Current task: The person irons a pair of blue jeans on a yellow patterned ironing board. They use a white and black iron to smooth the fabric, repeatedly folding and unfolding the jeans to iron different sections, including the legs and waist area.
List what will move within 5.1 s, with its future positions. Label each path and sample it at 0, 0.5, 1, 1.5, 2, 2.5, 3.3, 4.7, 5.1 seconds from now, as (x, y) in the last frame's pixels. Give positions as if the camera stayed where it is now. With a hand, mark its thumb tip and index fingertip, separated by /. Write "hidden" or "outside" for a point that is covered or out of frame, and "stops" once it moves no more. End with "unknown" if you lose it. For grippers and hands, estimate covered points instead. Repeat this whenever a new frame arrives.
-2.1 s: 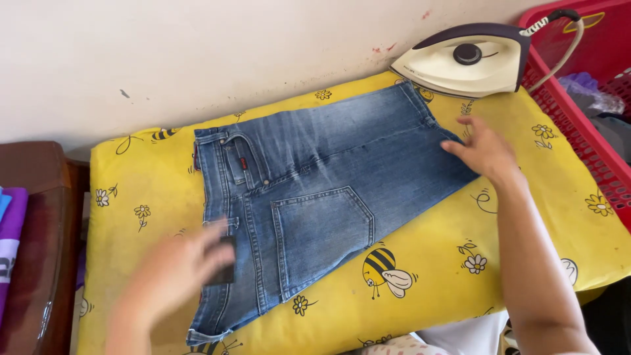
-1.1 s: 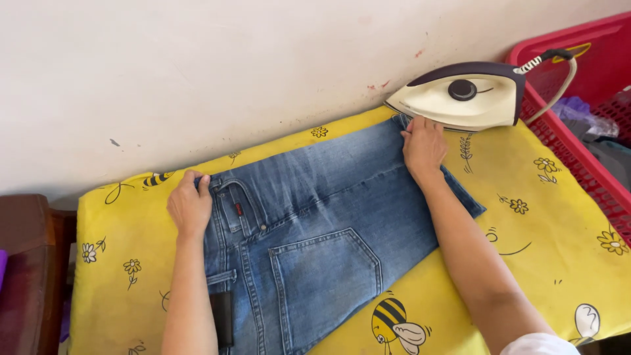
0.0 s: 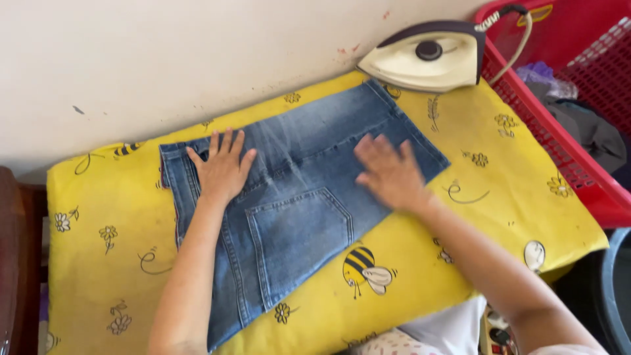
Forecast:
blue denim jean shorts: (294, 192) (288, 199) (292, 199) (291, 196) (292, 196) (281, 206) stops
white and black iron: (427, 58) (427, 58) (427, 58) (427, 58) (427, 58) (427, 58) (427, 58) (371, 170) (374, 135)
left hand: (252, 152)/(241, 135) (322, 300)/(322, 261) (272, 285)/(279, 280) (219, 345)/(238, 299) outside/(226, 315) outside/(210, 298) (286, 145)/(260, 132) (275, 124)/(267, 123) (335, 137)/(321, 119)
right hand: (358, 180)/(357, 146) (411, 149)/(432, 145) (412, 152)/(433, 142) (414, 151)/(429, 140) (416, 154)/(426, 138) (410, 175)/(426, 139) (355, 118)/(357, 99) (352, 148)/(333, 122) (371, 106)/(353, 85)

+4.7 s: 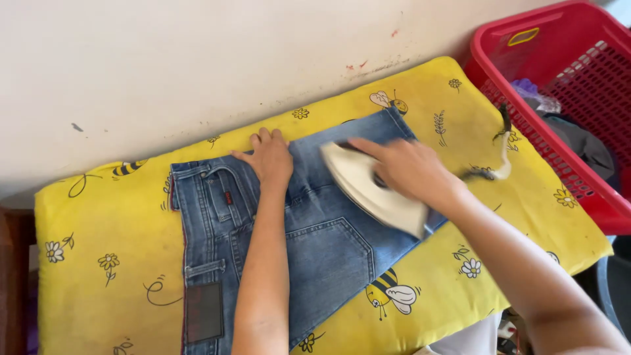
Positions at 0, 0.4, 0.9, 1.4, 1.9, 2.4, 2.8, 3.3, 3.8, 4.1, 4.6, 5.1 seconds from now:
white and black iron: (383, 185) (384, 150) (451, 195) (382, 145) (299, 189) (272, 178) (354, 176) (449, 222) (320, 273) (319, 298) (426, 227) (472, 211)
left hand: (285, 140)/(277, 139) (350, 153)/(333, 135) (350, 154)/(333, 134) (375, 286)/(350, 242) (346, 300)/(324, 259) (186, 193)/(180, 172) (187, 193)/(181, 171) (189, 195)/(179, 174) outside/(284, 339) outside (366, 324)/(350, 287) (350, 310)/(359, 277)
right hand: (378, 166)/(356, 140) (391, 124)/(372, 103) (459, 176)/(440, 146) (372, 122)/(355, 91) (285, 170)/(254, 152) (242, 165)/(243, 146) (329, 154)/(334, 136) (421, 197)/(438, 174) (301, 277)/(310, 240) (300, 297)/(306, 261) (395, 218)/(416, 183) (443, 208)/(461, 184)

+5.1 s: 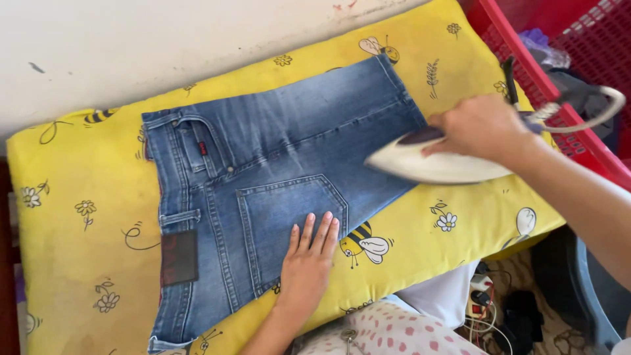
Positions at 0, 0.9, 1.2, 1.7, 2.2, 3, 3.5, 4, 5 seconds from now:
blue denim jean shorts: (276, 177) (276, 177) (281, 178) (283, 177) (282, 204) (281, 181) stops
white and black iron: (449, 153) (482, 46) (482, 46) (482, 46) (482, 46) (482, 46) (474, 62) (331, 116) (402, 120)
left hand: (325, 252)/(336, 221) (289, 257)/(304, 232) (277, 289)/(298, 257) (175, 330)/(209, 279) outside (302, 242)/(284, 198) (318, 241)/(301, 198) (285, 110)/(270, 90) (326, 105)/(308, 84)
right hand: (424, 154)/(446, 130) (444, 161)/(429, 150) (451, 169)/(434, 160) (455, 144)/(447, 147) (494, 13)/(480, 2) (351, 135)/(349, 104) (475, 32)/outside (326, 91)/(308, 67) (411, 90)/(393, 62)

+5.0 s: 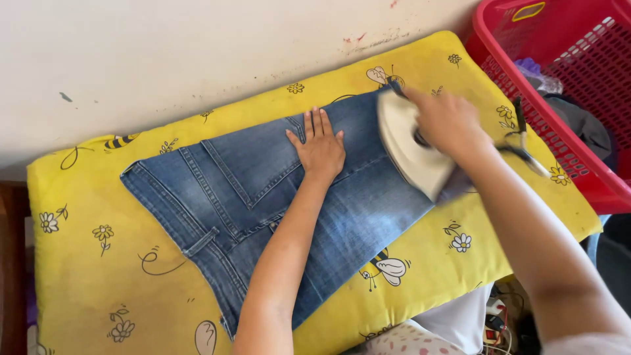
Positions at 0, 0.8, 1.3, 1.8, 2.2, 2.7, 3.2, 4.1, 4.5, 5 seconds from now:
blue denim jean shorts: (286, 202) (286, 202) (286, 202) (286, 202) (286, 202) (286, 202) (286, 202) (286, 202) (308, 206) (357, 176)
white and black iron: (420, 146) (284, 135) (218, 158) (320, 148) (327, 225) (383, 240) (435, 215) (497, 102) stops
left hand: (339, 132)/(321, 112) (137, 160)/(109, 160) (134, 161)/(126, 167) (142, 167)/(120, 170) (317, 328)/(291, 284) outside/(282, 335) outside/(281, 345) (283, 141)/(272, 141) (297, 130)/(285, 120) (227, 89)/(234, 109)
right hand: (423, 118)/(405, 92) (281, 132)/(288, 106) (207, 166)/(217, 133) (305, 151)/(322, 123) (312, 222)/(339, 186) (368, 246)/(392, 210) (422, 226)/(455, 202) (431, 246)/(412, 233) (389, 262)/(380, 258) (518, 168)/(520, 164)

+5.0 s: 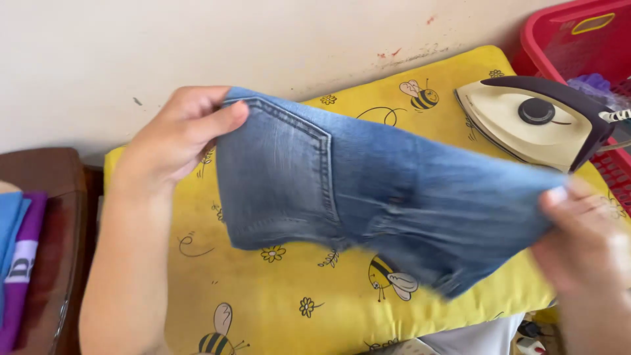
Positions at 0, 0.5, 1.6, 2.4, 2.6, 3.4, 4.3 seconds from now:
blue denim jean shorts: (370, 187) (324, 67) (343, 180) (343, 184) (340, 183) (340, 185) (359, 193)
left hand: (250, 104)/(256, 121) (185, 67)/(184, 87) (286, 183)/(282, 187) (297, 143)/(274, 128) (292, 146)/(277, 124) (339, 149)/(333, 126) (303, 198)/(311, 182)

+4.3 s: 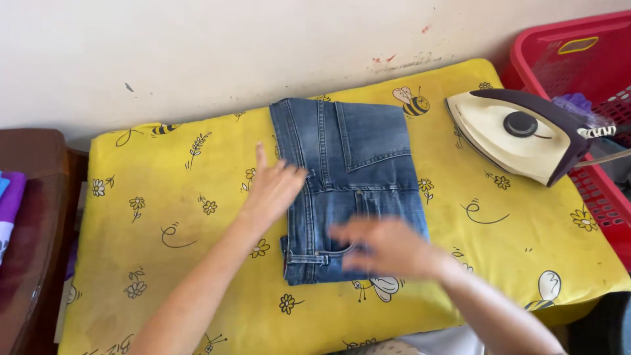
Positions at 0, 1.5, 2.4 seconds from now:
white and black iron: (515, 133) (355, 136) (450, 247)
left hand: (291, 190)/(300, 175) (388, 285)/(384, 237) (307, 286)/(314, 271)
right hand: (343, 258)/(329, 226) (330, 138)/(363, 122) (435, 263)/(458, 245)

